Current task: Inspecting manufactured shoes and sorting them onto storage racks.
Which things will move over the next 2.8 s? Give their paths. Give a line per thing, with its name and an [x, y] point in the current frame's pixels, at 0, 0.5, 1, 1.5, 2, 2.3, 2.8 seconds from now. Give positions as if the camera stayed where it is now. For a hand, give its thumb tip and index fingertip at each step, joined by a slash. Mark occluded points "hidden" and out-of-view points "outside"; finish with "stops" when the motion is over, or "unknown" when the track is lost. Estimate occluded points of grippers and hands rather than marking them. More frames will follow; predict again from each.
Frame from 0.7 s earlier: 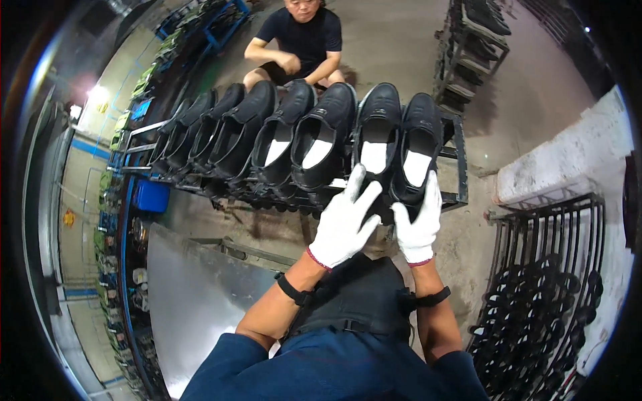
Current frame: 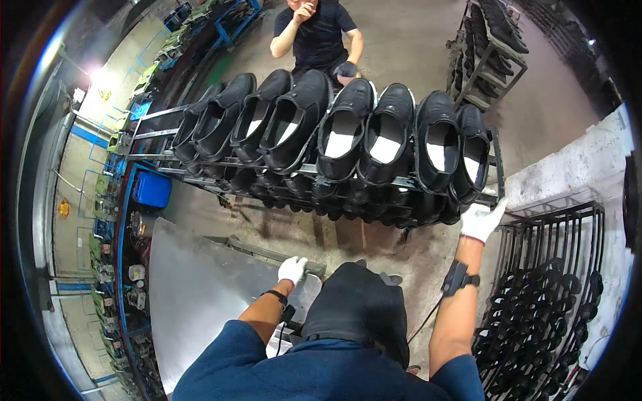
metal rack loaded with black slip-on shoes: [326, 165] [323, 175] [354, 208] [379, 212] [381, 231] [390, 246] [379, 304]
left hand: [306, 258]/[302, 262] [240, 228]/[227, 226] [171, 169]/[171, 155] [208, 141]/[202, 134] [253, 111]/[249, 105] [281, 98]/[281, 98] [299, 132]/[297, 121]
right hand: [507, 199]/[494, 196] [512, 223]/[496, 230] [516, 289]/[503, 290] [489, 326]/[489, 316] [447, 350]/[467, 324] [421, 373]/[446, 349] outside/[399, 396]

